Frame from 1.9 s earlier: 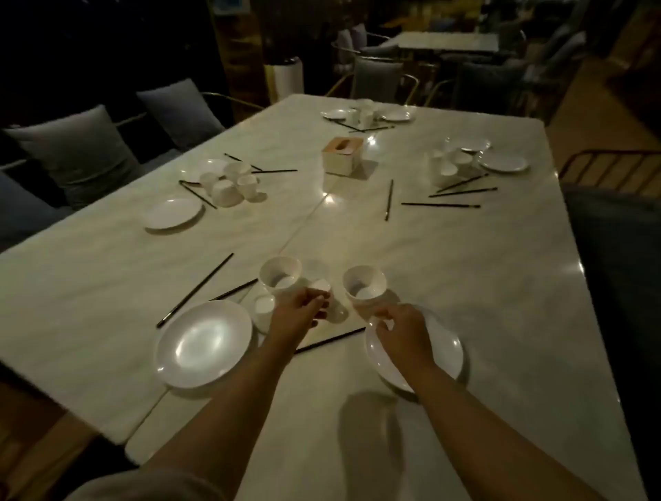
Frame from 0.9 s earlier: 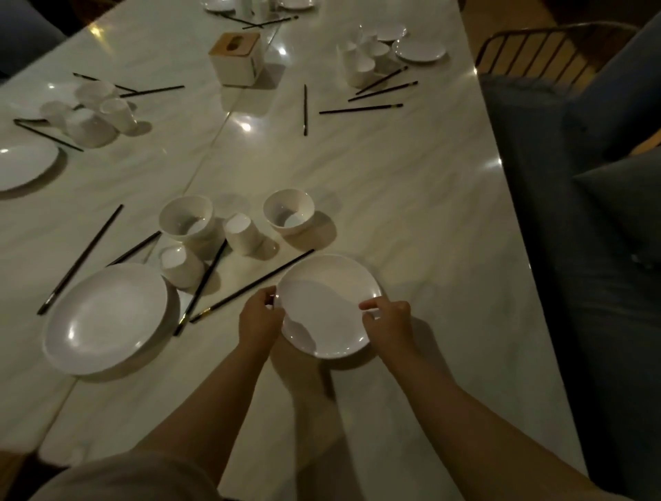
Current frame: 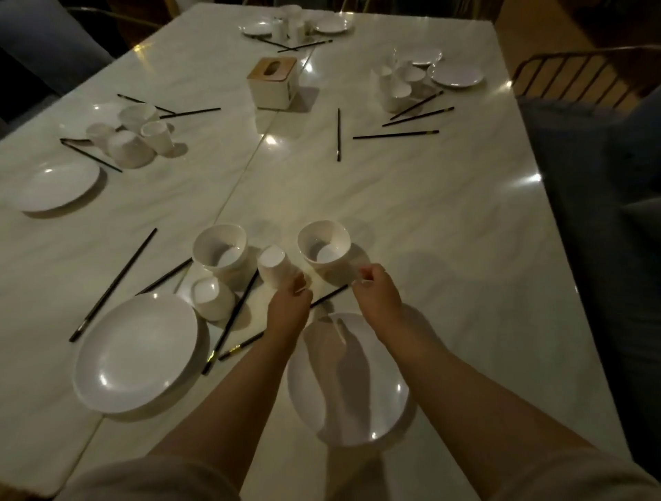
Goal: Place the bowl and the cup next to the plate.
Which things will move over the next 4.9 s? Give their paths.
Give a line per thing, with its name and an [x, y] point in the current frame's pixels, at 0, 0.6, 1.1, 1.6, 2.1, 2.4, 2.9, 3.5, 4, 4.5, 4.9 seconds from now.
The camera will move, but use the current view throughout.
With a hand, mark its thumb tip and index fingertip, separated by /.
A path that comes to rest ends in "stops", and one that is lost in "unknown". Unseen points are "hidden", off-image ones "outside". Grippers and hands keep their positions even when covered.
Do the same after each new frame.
small white bowl: [324, 244] [338, 248] [445, 335] [452, 375] stops
small white cup: [275, 265] [275, 265] [275, 265] [275, 265] [275, 265] [275, 265] [275, 265] [277, 254] [372, 268] [410, 296] [412, 297]
left hand: [309, 290]/[303, 272] [320, 275]/[318, 252] [415, 344]/[409, 322] [397, 375]/[399, 356] [324, 406]/[291, 370] [308, 403]/[283, 369] [259, 314]/[259, 295] [262, 290]/[260, 281] [362, 259]/[359, 252] [393, 294]/[403, 282] [401, 318]/[402, 305]
right hand: [357, 282]/[358, 270] [358, 256]/[360, 238] [466, 351]/[473, 329] [476, 388]/[482, 383] [409, 414]/[393, 408] [386, 423]/[391, 395] [294, 302]/[297, 282] [271, 252]/[283, 233] [366, 281]/[388, 245] [406, 309]/[417, 278] [433, 319]/[443, 298]

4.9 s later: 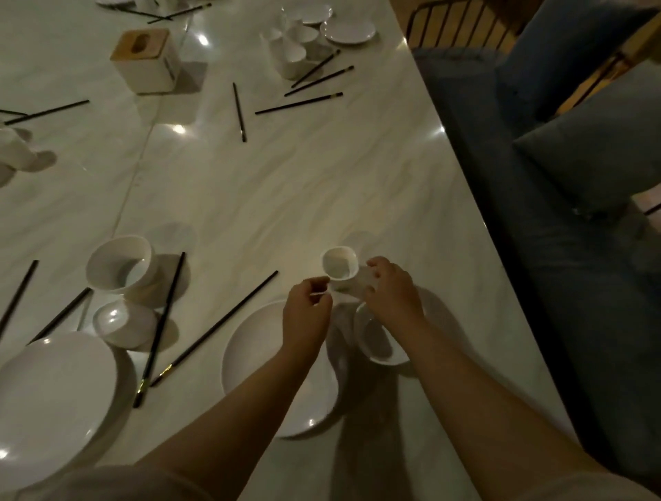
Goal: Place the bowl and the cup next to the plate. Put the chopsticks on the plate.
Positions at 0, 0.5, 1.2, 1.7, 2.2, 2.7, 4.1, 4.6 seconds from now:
small white bowl: [383, 334] [383, 351] stops
small white cup: [341, 267] [341, 267] [353, 271] [365, 278] stops
black chopstick: [215, 329] [215, 329] [215, 329] [215, 329] [215, 329] [215, 327] [283, 375] [284, 375]
left hand: [330, 292]/[330, 279] [355, 342]/[355, 328] [336, 288]/[341, 265] [303, 318]/[311, 299] [237, 376]/[232, 363] [184, 363]/[179, 341] [173, 371]/[177, 349] [156, 363]/[160, 350]
right hand: [363, 284]/[369, 261] [391, 318]/[378, 314] [354, 285]/[360, 266] [376, 312]/[362, 290] [289, 368]/[276, 349] [266, 377]/[252, 363] [266, 371]/[284, 357] [254, 369]/[250, 363]

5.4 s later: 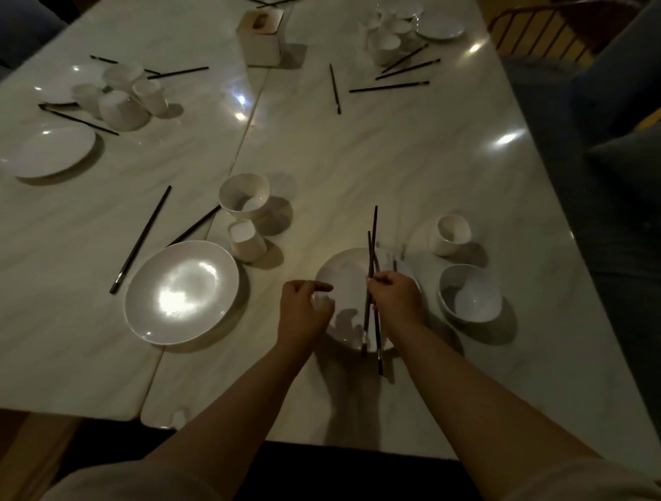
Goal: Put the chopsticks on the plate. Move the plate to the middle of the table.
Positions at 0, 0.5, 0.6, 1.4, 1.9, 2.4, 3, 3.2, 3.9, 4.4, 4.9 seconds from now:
black chopstick: [370, 282] [373, 302] [374, 303] [365, 303] stops
white plate: [182, 292] [182, 292] [182, 292] [182, 292] [182, 292] [170, 299] [126, 287] stops
black chopstick: [187, 232] [187, 232] [187, 232] [187, 232] [187, 232] [187, 232] [187, 232] [187, 232] [177, 229] [181, 207] [168, 192]
left hand: [331, 299]/[327, 284] [331, 305]/[323, 286] [331, 307]/[323, 285] [288, 297]/[297, 286] [143, 293]/[152, 279] [112, 305]/[113, 286] [57, 282]/[64, 265] [53, 273]/[65, 260] [161, 226]/[163, 221] [162, 214]/[165, 207] [156, 204]/[159, 201]
right hand: [372, 279]/[372, 275] [380, 296]/[379, 297] [375, 295]/[375, 298] [330, 299]/[328, 296] [231, 290]/[235, 282] [207, 309]/[218, 297] [167, 296]/[170, 291] [163, 297]/[174, 289] [192, 234]/[184, 229] [196, 229]/[184, 224] [184, 225]/[180, 219]

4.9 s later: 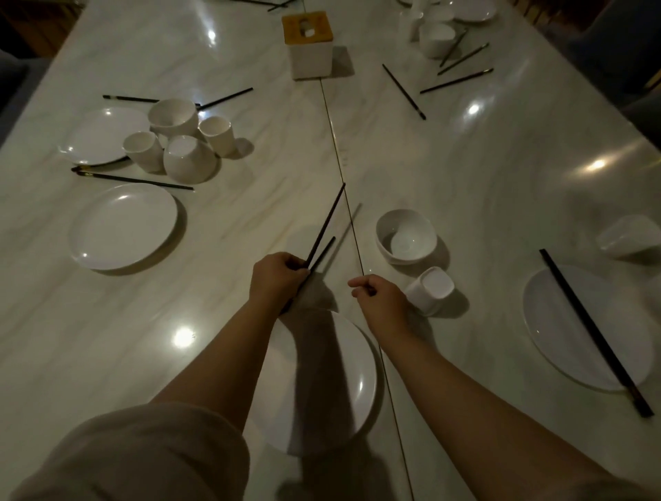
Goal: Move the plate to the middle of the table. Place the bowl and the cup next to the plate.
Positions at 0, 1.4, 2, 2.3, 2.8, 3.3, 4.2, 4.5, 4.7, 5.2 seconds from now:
white plate: [314, 380] [314, 380] [314, 380] [314, 380] [308, 372] [308, 373] [272, 380] stops
black chopstick: [309, 275] [295, 294] [270, 255] [261, 270] [328, 352] [275, 349] stops
black chopstick: [314, 251] [312, 388] stops
left hand: [308, 269]/[304, 264] [286, 302]/[279, 298] [262, 278]/[259, 279] [256, 296]/[254, 298] [249, 390]/[240, 362] [247, 398]/[236, 366] [211, 400]/[202, 374] [253, 382]/[264, 364] [290, 347]/[307, 332] [378, 248]/[365, 230]
right hand: [360, 289]/[349, 282] [345, 323]/[338, 327] [304, 307]/[300, 307] [265, 329]/[268, 313] [339, 391]/[339, 385] [342, 400]/[337, 390] [314, 416]/[308, 401] [328, 400]/[315, 397] [351, 360]/[337, 357] [428, 242]/[428, 221]

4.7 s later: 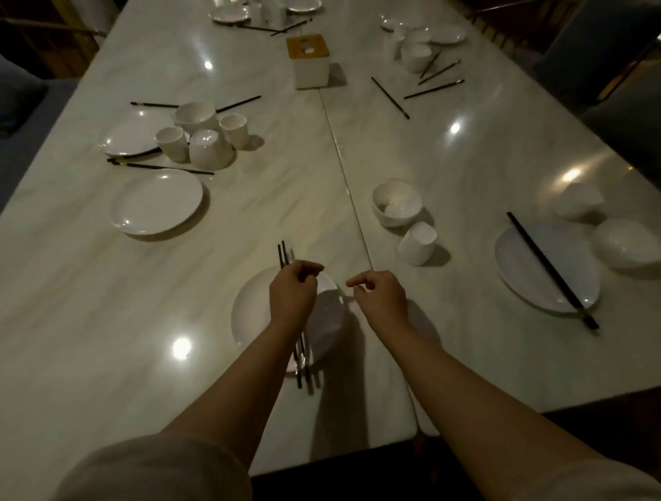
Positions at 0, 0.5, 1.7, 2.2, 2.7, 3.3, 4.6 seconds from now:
small white bowl: [397, 202] [395, 202] [376, 293] [375, 299] stops
small white cup: [417, 243] [417, 243] [417, 243] [417, 243] [407, 234] [355, 222] [364, 246]
left hand: [308, 276]/[320, 265] [374, 207]/[363, 197] [353, 287]/[348, 276] [367, 255]/[370, 249] [377, 232]/[381, 229] [346, 229]/[342, 230] [280, 235]/[292, 229]
right hand: [357, 286]/[346, 284] [414, 200]/[414, 186] [411, 298]/[404, 279] [416, 261]/[416, 243] [412, 232]/[411, 212] [375, 215]/[376, 206] [322, 229]/[313, 222]

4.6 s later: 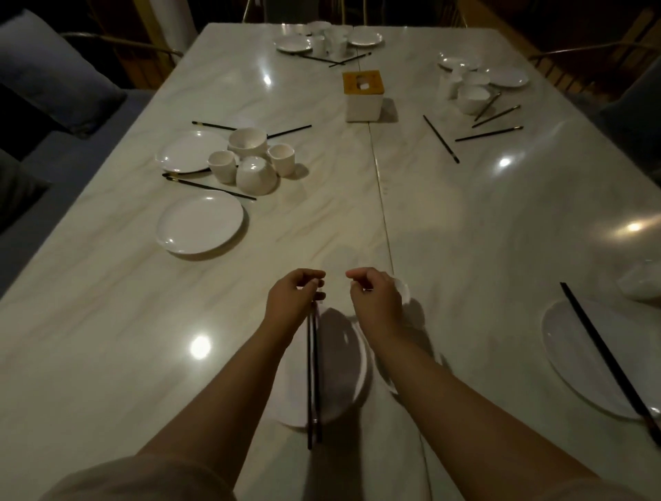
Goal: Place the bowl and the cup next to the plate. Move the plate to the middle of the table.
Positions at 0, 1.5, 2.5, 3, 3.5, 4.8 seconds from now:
white plate: [199, 222] [199, 222] [199, 222] [199, 222] [199, 222] [166, 233]
left hand: [311, 281]/[324, 276] outside/[0, 282] [96, 239]/[111, 239] [115, 223]/[126, 222] [173, 197]/[182, 193] [193, 147]/[202, 147]
right hand: [355, 281]/[347, 273] [50, 300]/[36, 289] [116, 276]/[116, 263] [122, 266]/[118, 254] [189, 239]/[214, 245] [189, 182]/[207, 179]

